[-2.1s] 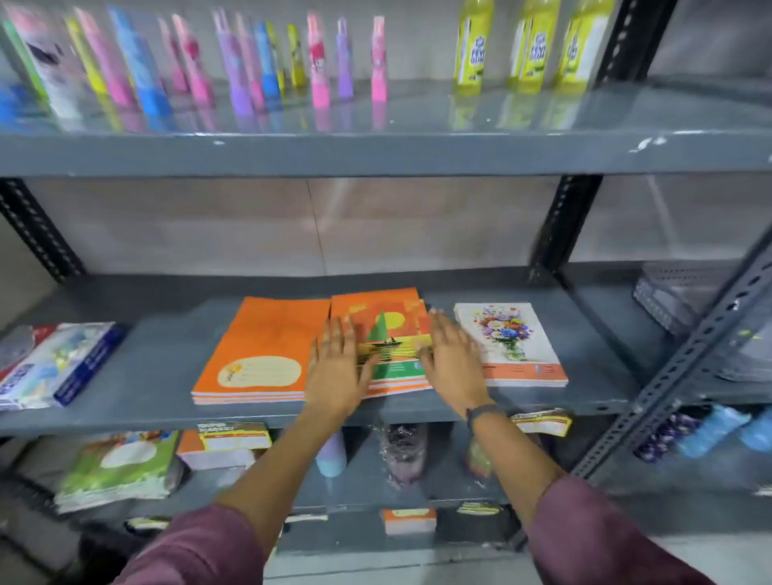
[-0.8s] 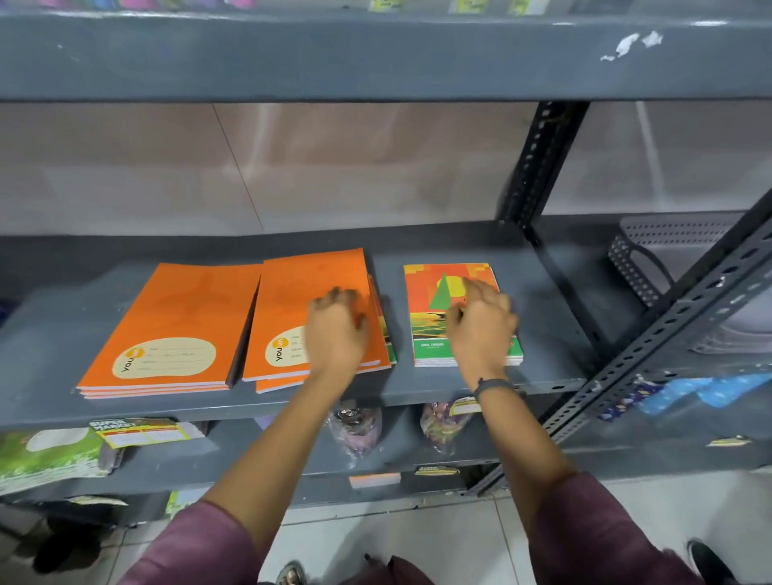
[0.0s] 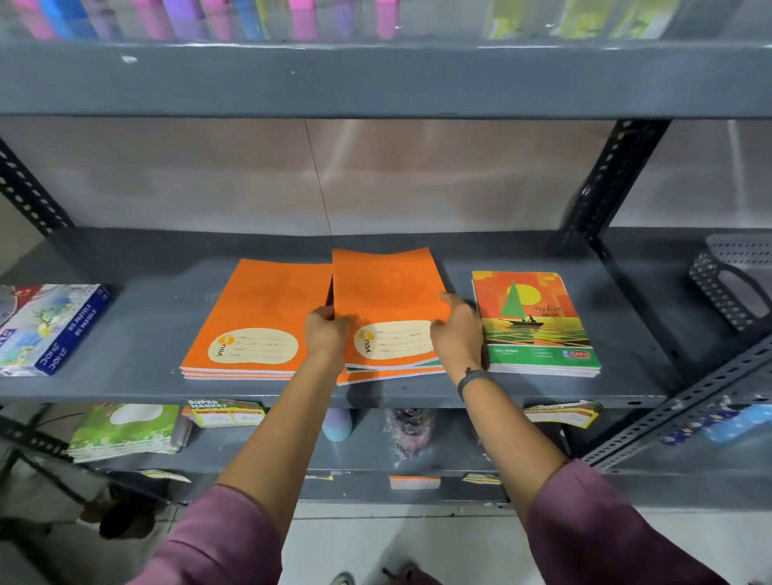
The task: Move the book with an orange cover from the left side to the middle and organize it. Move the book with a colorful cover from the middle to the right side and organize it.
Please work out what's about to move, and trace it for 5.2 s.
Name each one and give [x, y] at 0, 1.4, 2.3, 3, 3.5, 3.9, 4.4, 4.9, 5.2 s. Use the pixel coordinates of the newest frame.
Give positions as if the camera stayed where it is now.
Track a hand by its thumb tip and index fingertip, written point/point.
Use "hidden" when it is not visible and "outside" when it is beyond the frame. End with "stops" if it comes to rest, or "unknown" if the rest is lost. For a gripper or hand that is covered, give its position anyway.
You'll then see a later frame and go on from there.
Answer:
orange notebook: [388, 306] [259, 317] [259, 317] [259, 317] hidden hidden hidden hidden hidden
sailboat cover notebook: hidden [402, 318] [539, 321] stops
orange notebook: hidden [374, 268] [396, 316] [396, 308] [275, 297] [266, 312] [260, 319] stops
sailboat cover notebook: hidden hidden hidden hidden [410, 323] [410, 322] [402, 317] [416, 308] [504, 305]
left hand: [347, 318]/[347, 312] [369, 317]/[368, 314] [384, 318]/[355, 303] [360, 311]/[358, 307] [228, 305]/[232, 303] [232, 317]/[227, 295] [390, 343]/[382, 317] [385, 317]/[377, 308] [473, 307]/[473, 295]
right hand: [440, 321]/[437, 291] [434, 317]/[443, 297] [475, 307]/[475, 284] [431, 328]/[440, 310] [315, 313]/[334, 281] [347, 321]/[361, 293] [409, 333]/[428, 306] [433, 283]/[452, 266] [527, 290]/[543, 277]

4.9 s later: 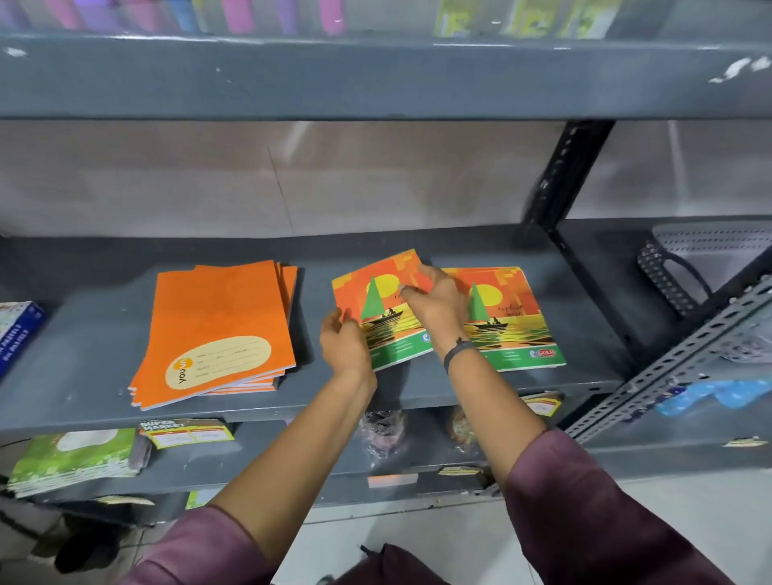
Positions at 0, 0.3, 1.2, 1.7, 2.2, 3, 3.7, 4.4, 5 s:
orange notebook: [218, 329] [218, 329] [218, 329] [218, 329] [218, 329] [218, 329] [233, 322] [225, 317] [216, 317]
sailboat cover notebook: [384, 309] [470, 302] [495, 316] [488, 315] [487, 312] [494, 314] stops
stack of notebooks with floral cover: hidden hidden hidden [506, 372] [507, 369] [491, 370] stops
left hand: [352, 320]/[344, 311] [440, 306]/[439, 293] [495, 321]/[459, 306] [477, 382]/[450, 331] [477, 376]/[454, 340] [141, 337]/[134, 320] [184, 294]/[188, 298] [157, 284]/[180, 301] [175, 385]/[162, 342]
right hand: [399, 283]/[418, 265] [491, 286]/[507, 272] [509, 301]/[505, 303] [535, 384]/[525, 333] [537, 378]/[546, 345] [343, 309]/[349, 315] [272, 273]/[288, 280] [267, 285]/[295, 291] [260, 312]/[289, 314]

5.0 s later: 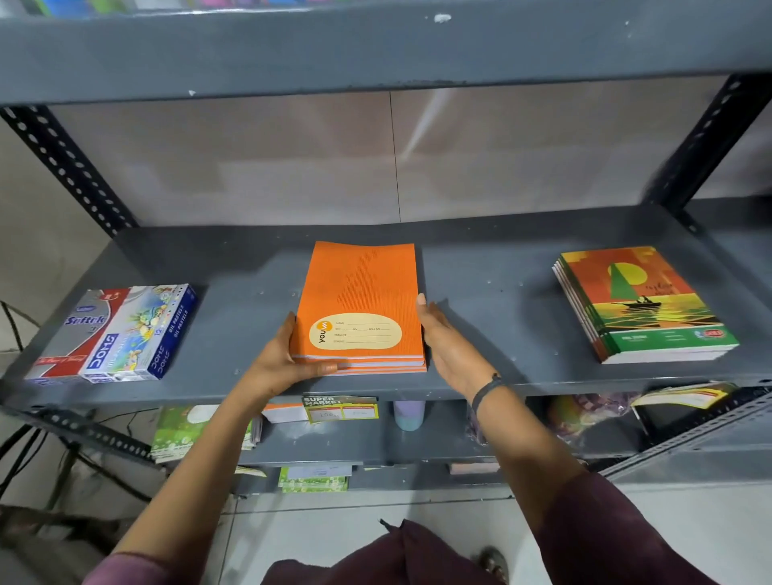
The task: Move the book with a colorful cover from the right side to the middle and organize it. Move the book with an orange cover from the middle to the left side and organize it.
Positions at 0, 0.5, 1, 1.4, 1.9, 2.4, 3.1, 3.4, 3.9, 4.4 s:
orange notebook: [361, 300] [362, 299] [364, 303] [361, 304] [362, 303] [409, 300] stops
sailboat cover notebook: [641, 299] [641, 299] [641, 299] [641, 299] [641, 299] [641, 299] [641, 299] [633, 298] [593, 294] [544, 292]
stack of orange notebooks: [361, 365] [360, 364] [361, 367] [357, 366] [357, 366] [404, 362] [381, 365] stops
stack of notebooks with floral cover: [665, 356] [665, 356] [665, 356] [665, 356] [665, 356] [665, 356] [665, 356] [684, 355] [641, 348] [588, 344]
left hand: [335, 364]/[317, 323] [332, 368]/[298, 311] [334, 375]/[311, 336] [332, 372]/[306, 335] [321, 379]/[306, 334] [368, 378]/[355, 331] [541, 316]/[511, 292] [619, 324]/[601, 324] [586, 306]/[563, 308] [551, 303]/[527, 304]
right hand: [413, 295]/[422, 298] [396, 378]/[415, 326] [404, 382]/[422, 345] [401, 380]/[420, 349] [399, 379]/[418, 346] [450, 376]/[463, 345] [595, 279]/[602, 276] [688, 278]/[687, 315] [638, 278]/[650, 325] [595, 279]/[587, 316]

